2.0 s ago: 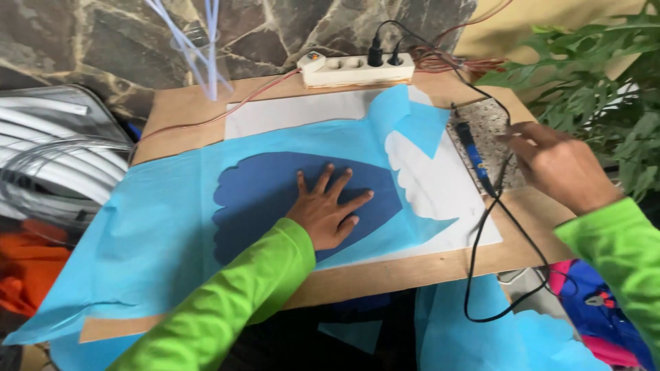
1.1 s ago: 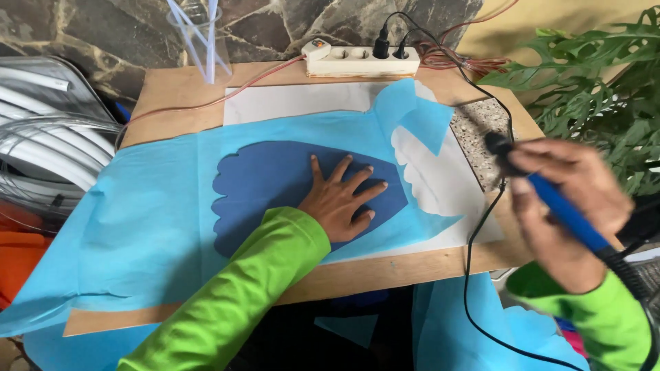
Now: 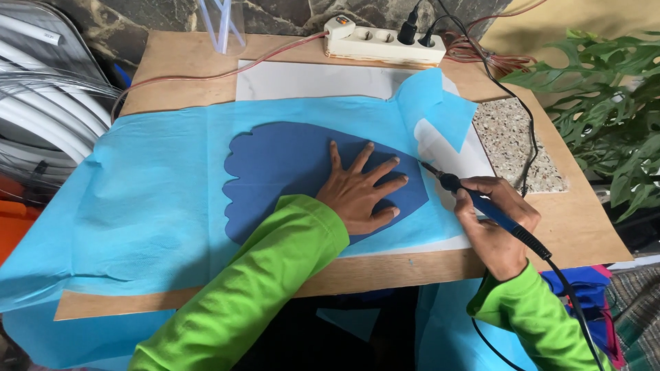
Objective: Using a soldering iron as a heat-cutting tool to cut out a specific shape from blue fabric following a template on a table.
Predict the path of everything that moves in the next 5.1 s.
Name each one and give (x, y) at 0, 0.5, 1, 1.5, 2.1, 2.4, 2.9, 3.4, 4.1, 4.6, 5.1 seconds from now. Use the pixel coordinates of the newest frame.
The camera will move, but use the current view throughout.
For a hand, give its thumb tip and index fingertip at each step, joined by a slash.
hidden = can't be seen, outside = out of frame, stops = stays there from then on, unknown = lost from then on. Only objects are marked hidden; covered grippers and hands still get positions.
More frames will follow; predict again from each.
blue and black soldering iron: (483, 205) (479, 203) (472, 218) (477, 223) (477, 232) (479, 235) (483, 247) (484, 252) (489, 260) (517, 263) (452, 177)
right hand: (462, 186)/(465, 185) (464, 188)/(461, 184) (458, 202)/(456, 197) (459, 211)/(459, 203) (458, 221)/(457, 213) (462, 225)/(459, 215) (467, 236)/(464, 228) (468, 240)/(466, 232) (475, 251)/(470, 240) (488, 251)/(492, 232) (429, 207)/(443, 197)

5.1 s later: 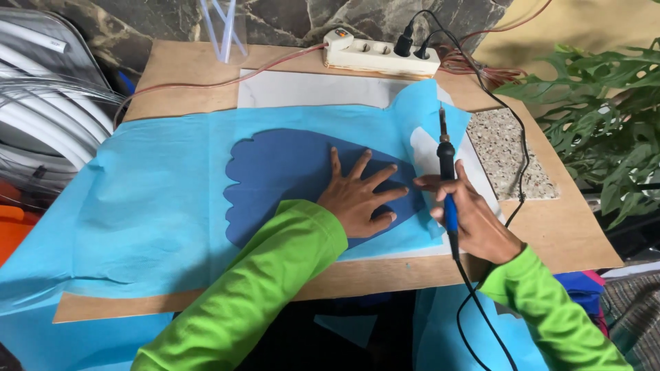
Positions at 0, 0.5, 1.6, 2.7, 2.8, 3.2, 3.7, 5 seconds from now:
blue and black soldering iron: (448, 182) (457, 179) (485, 138) (457, 141) (460, 142) (467, 145) (477, 145) (495, 148)
right hand: (426, 212)/(439, 202) (437, 210)/(448, 198) (468, 134)/(468, 127) (437, 138)/(438, 138) (438, 138)/(438, 138) (445, 140)/(443, 144) (456, 140)/(455, 146) (481, 143)/(470, 148)

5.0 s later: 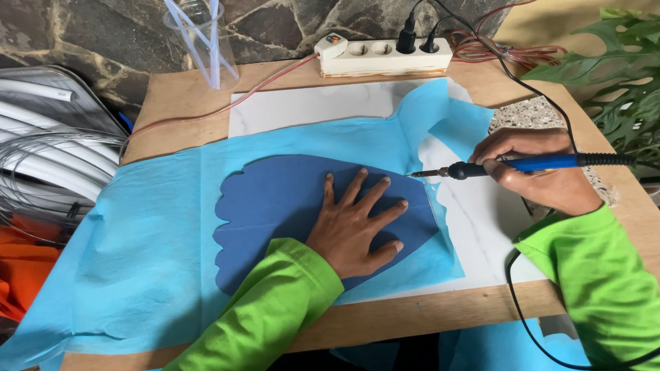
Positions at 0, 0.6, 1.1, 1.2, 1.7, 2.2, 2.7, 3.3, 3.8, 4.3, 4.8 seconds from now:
blue and black soldering iron: (513, 166) (524, 169) (532, 171) (533, 170) (505, 163) (467, 164) (468, 165) (498, 165) (517, 166) (535, 169) (447, 159)
right hand: (495, 161)/(482, 168) (506, 164)/(494, 169) (515, 167)/(501, 172) (515, 167)/(502, 173) (478, 157)/(474, 159) (442, 162)/(439, 161) (444, 161)/(441, 163) (482, 162)/(469, 166) (498, 162)/(485, 167) (508, 165)/(495, 170) (441, 173)/(423, 165)

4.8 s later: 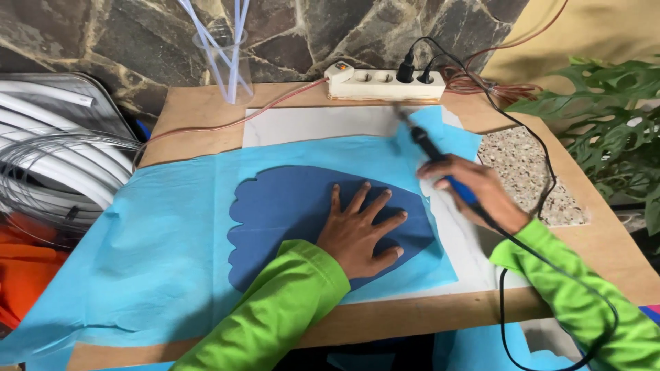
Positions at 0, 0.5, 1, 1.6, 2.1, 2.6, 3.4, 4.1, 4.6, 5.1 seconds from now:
blue and black soldering iron: (445, 170) (421, 165) (427, 136) (403, 151) (400, 152) (408, 156) (425, 155) (443, 154) (456, 154) (427, 134)
left hand: (396, 252)/(403, 217) (394, 249)/(398, 213) (391, 238)/(376, 197) (389, 237)/(370, 195) (388, 236)/(370, 195) (387, 236)/(370, 196) (390, 235)/(371, 194) (389, 235)/(370, 195) (390, 235)/(370, 195) (377, 224)/(350, 187)
right hand: (440, 182)/(425, 175) (419, 177)/(411, 174) (422, 147)/(403, 126) (388, 150)/(384, 146) (387, 150)/(382, 150) (393, 152)/(389, 159) (409, 150)/(408, 160) (437, 154)/(421, 159) (449, 154)/(436, 159) (408, 142)/(404, 135)

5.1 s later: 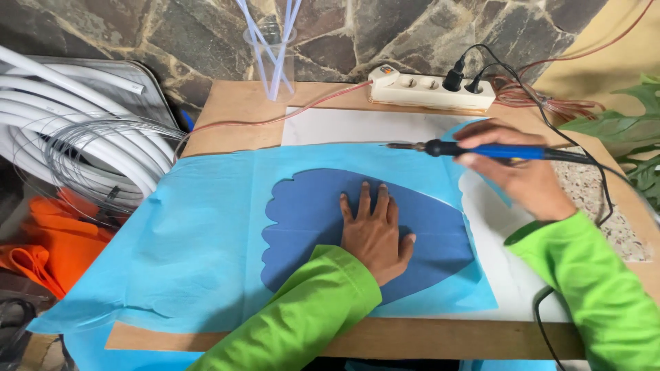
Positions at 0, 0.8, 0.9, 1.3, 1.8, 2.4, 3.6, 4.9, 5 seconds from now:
blue and black soldering iron: (485, 150) (426, 164) (423, 164) (428, 163) (435, 161) (446, 164) (485, 172) (397, 164) (396, 164)
left hand: (415, 237)/(389, 196) (414, 240)/(369, 193) (413, 240)/(368, 192) (413, 241)/(369, 193) (413, 241)/(370, 193) (415, 238)/(370, 191) (416, 236)/(371, 191) (400, 239)/(371, 194) (396, 237)/(369, 195)
right hand: (462, 157)/(458, 149) (401, 168)/(398, 159) (399, 168)/(398, 161) (404, 165)/(403, 160) (409, 165)/(410, 164) (420, 168)/(418, 166) (459, 176)/(456, 176) (389, 177)/(389, 173) (386, 171)/(386, 171)

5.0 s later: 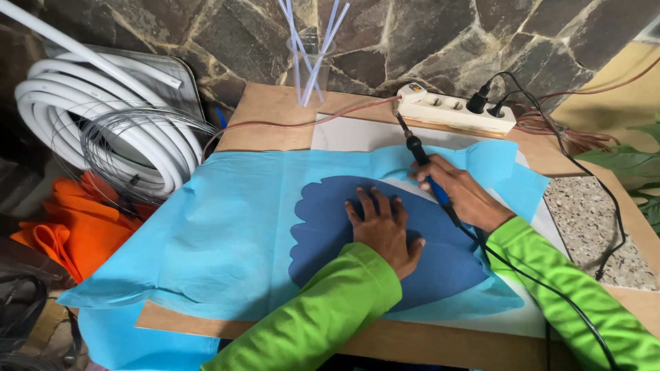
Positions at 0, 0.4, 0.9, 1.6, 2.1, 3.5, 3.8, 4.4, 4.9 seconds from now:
blue and black soldering iron: (428, 174) (395, 169) (405, 142) (407, 147) (409, 146) (433, 150) (438, 151) (444, 158) (451, 162)
left hand: (420, 245)/(395, 202) (418, 242)/(384, 200) (419, 243)/(384, 197) (419, 245)/(372, 195) stops
right hand: (419, 180)/(417, 181) (386, 179)/(384, 178) (402, 144)/(384, 136) (396, 138)/(386, 149) (396, 137)/(388, 149) (419, 141)/(412, 153) (423, 144)/(417, 154) (427, 149)/(424, 160) (436, 154)/(430, 163)

